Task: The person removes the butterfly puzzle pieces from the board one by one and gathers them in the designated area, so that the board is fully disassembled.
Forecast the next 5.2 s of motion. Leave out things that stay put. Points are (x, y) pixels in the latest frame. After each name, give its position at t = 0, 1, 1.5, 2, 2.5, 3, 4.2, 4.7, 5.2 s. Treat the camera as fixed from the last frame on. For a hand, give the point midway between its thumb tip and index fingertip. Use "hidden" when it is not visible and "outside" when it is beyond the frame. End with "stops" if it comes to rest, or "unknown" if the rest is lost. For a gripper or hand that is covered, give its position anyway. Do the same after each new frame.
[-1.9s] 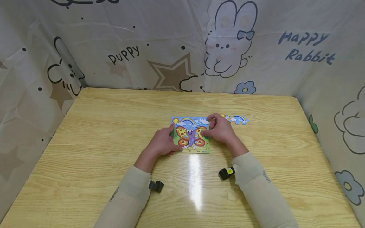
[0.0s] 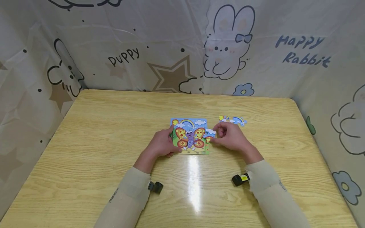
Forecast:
blue cloud puzzle piece: (210, 134) (228, 136) (239, 131) (248, 126) (253, 124) stops
right hand: (211, 136) (229, 137) (240, 132) (249, 127) (254, 126) (253, 123) stops

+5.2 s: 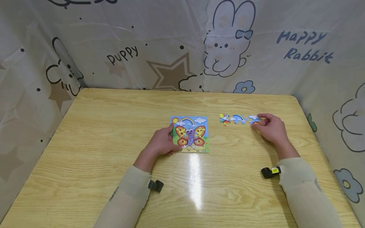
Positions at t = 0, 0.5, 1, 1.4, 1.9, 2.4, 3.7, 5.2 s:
right hand: (252, 120) (246, 122) (237, 124) (231, 123) (222, 124) (215, 125) (206, 124) (185, 131)

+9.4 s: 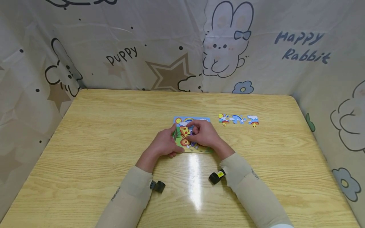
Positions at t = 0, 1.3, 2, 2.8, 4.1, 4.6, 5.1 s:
green and yellow wing puzzle piece: (183, 132) (186, 132) (188, 131) (195, 129) (219, 131) (225, 130) (227, 132)
right hand: (186, 132) (188, 132) (189, 132) (196, 130) (220, 132) (226, 132) (226, 133)

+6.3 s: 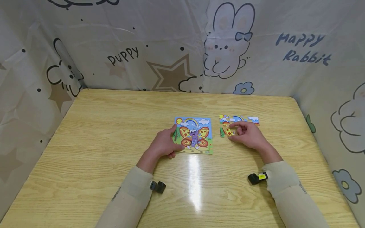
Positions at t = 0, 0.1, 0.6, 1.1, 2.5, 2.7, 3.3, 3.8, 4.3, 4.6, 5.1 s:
right hand: (228, 132) (227, 132) (219, 131) (210, 132) (193, 132) stops

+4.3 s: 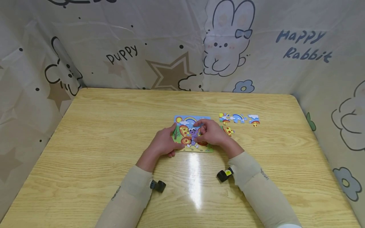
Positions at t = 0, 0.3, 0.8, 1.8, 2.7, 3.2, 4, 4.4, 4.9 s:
purple butterfly face puzzle piece: (194, 132) (193, 132) (193, 132) (195, 132) (204, 130) (209, 130) (218, 130) (223, 130) (228, 131)
right hand: (193, 133) (193, 134) (193, 133) (197, 132) (206, 131) (212, 131) (221, 130) (225, 130) (230, 131)

